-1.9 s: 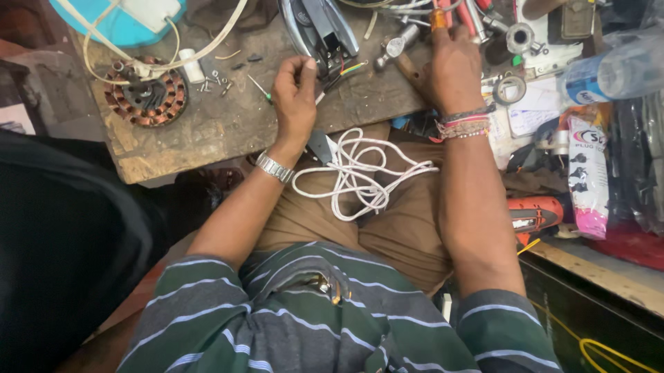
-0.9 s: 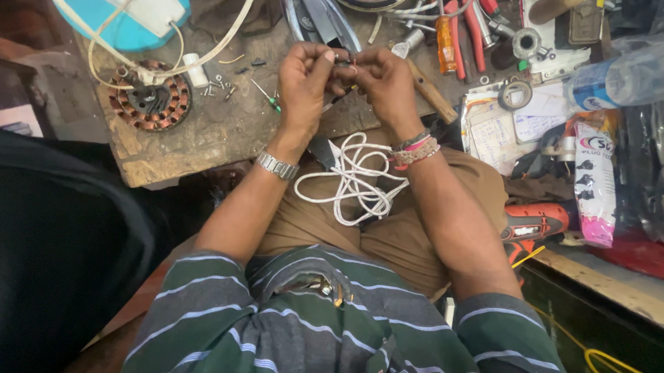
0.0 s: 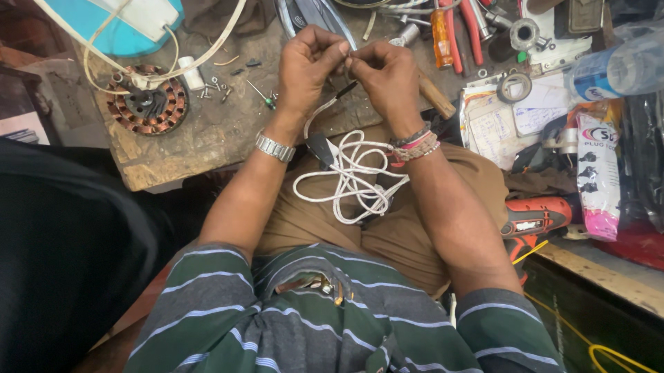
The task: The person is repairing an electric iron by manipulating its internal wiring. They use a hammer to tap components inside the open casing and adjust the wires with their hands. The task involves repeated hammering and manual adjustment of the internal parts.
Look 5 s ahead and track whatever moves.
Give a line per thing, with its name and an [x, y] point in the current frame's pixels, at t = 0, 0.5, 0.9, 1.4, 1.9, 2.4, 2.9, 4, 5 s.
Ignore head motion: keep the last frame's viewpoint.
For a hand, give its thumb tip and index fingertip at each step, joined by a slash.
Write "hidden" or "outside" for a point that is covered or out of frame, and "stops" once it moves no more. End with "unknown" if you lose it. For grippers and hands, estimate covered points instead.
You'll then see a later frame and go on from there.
left hand: [345, 44]/[341, 45] [347, 44]/[340, 48] [323, 29]/[321, 27] [332, 50]/[322, 12] [331, 62]/[330, 42] [335, 63]/[327, 43] [337, 64]/[326, 38] [339, 68]/[327, 14] [339, 55]/[326, 13]

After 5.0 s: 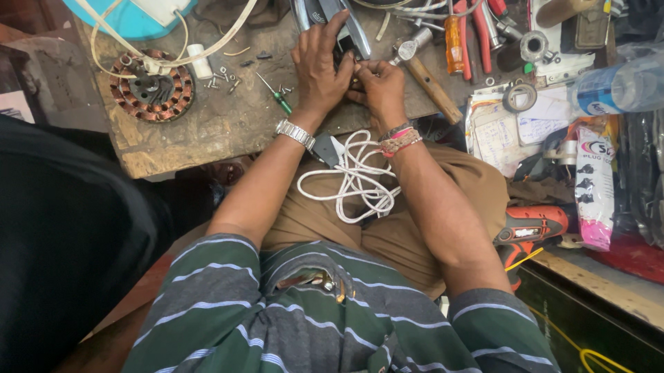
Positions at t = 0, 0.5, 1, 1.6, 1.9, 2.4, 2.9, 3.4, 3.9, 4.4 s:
orange-handled screwdriver: [452, 33] [452, 33] [452, 33] [455, 31] [475, 6] [433, 46] [391, 66] [364, 66] [359, 62] [370, 63]
right hand: [358, 65]/[357, 67] [358, 64]/[357, 66] [356, 68]/[356, 70] [449, 54]/[471, 27] [464, 20]/outside [425, 50]/[481, 15] [386, 66]/[405, 51] [368, 77]/[375, 67] [364, 76]/[370, 64] [371, 68]/[383, 55]

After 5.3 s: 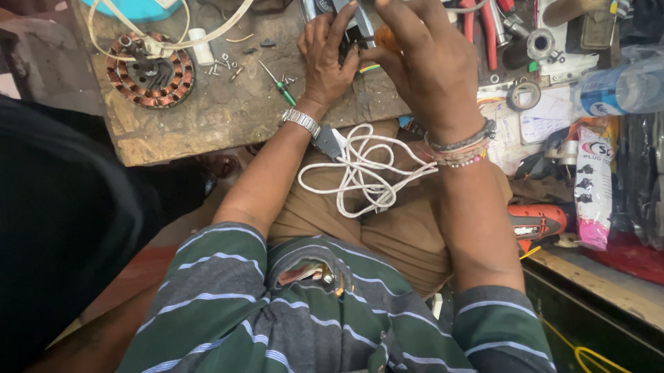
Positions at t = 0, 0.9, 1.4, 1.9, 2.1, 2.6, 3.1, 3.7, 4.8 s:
orange-handled screwdriver: [382, 38] [338, 136] [345, 112] [449, 27] [395, 25] [378, 33] [376, 17] [365, 6] [376, 19]
right hand: [373, 53]/[386, 5] [362, 102]/[337, 76] [340, 146]/[333, 133] [413, 46]/outside [377, 40]/outside [363, 44]/[395, 3] [360, 34]/outside [360, 23]/[368, 0] [363, 39]/outside

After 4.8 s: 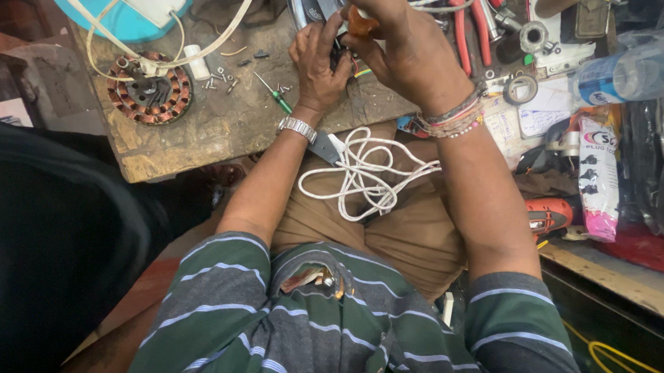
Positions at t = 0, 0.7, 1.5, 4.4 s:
grey and chrome electric iron: [316, 13] [315, 14] [316, 16] [299, 1]
right hand: [349, 43]/outside [352, 38]/[354, 0] [363, 43]/[351, 6] [335, 12]/outside

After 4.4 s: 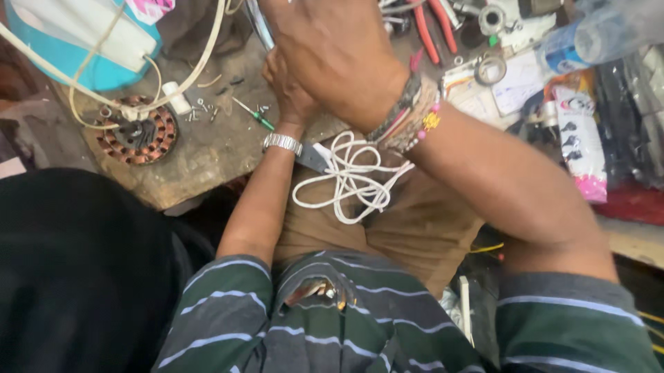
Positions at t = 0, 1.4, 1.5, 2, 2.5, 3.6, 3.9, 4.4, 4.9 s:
grey and chrome electric iron: [261, 23] [280, 28] [274, 26] [280, 25] [277, 26] [276, 23] [280, 25] [268, 25] [271, 28]
right hand: [284, 32]/[283, 3] [303, 41]/[312, 27] [301, 41]/[304, 25] [301, 32]/[312, 4] [299, 38]/[313, 27] [304, 20]/[307, 8] [307, 53]/[312, 43] [286, 70]/[293, 53] [299, 49]/[294, 28]

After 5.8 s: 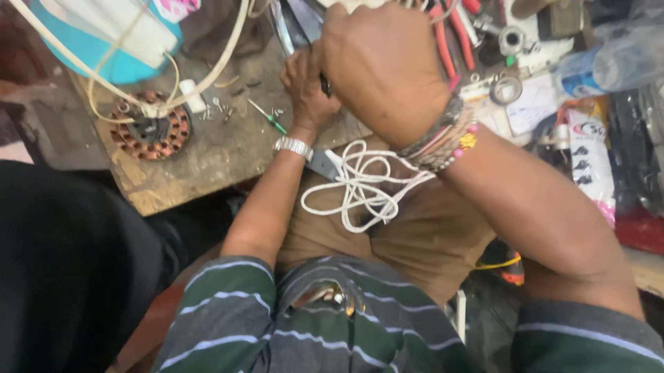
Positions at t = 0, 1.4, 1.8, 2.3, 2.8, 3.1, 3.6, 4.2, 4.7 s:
right hand: [341, 36]/[350, 29] [335, 60]/[341, 48] [325, 54]/[333, 31] [332, 44]/[345, 33] [331, 39]/[347, 26] [329, 60]/[334, 47] [333, 66]/[341, 57] [335, 60]/[346, 53] [333, 61]/[334, 45]

